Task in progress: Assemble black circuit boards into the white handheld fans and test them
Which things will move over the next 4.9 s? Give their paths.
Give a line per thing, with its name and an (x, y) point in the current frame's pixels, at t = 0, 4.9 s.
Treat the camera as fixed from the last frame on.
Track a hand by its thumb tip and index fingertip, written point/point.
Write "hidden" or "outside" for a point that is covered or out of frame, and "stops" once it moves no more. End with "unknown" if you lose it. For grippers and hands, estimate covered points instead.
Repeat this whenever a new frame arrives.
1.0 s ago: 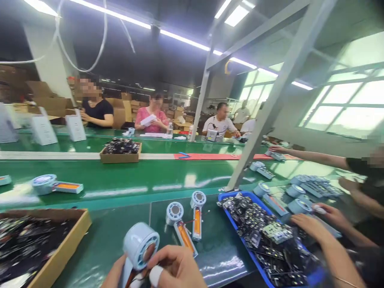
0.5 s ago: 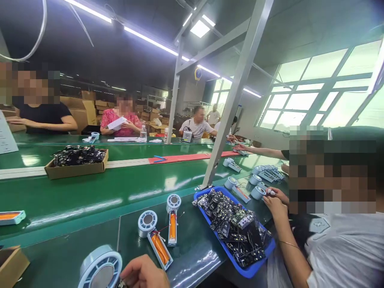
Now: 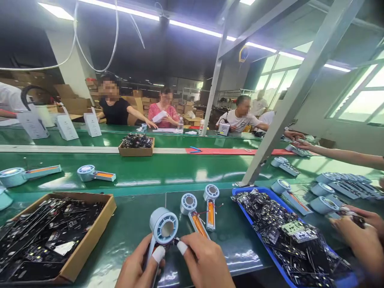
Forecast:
pale blue-white handheld fan: (160, 238) (158, 229)
black circuit board: (176, 242) (151, 247)
right hand: (185, 247)/(179, 249) (206, 259)/(192, 263)

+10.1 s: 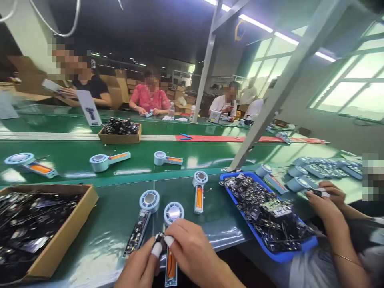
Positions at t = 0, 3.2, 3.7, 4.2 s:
black circuit board: (159, 244) hidden (154, 239) (150, 246)
right hand: (173, 238)/(166, 243) (159, 240)/(156, 236) (170, 233)/(160, 236) (170, 233)/(160, 241)

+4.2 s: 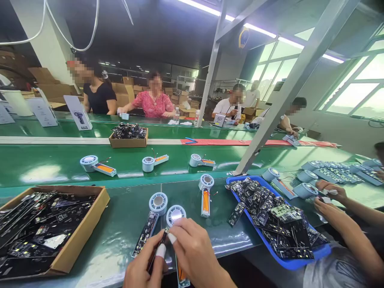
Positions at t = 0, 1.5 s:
pale blue-white handheld fan: (178, 226) (179, 240)
right hand: (178, 235)/(170, 242) (185, 249)/(176, 254)

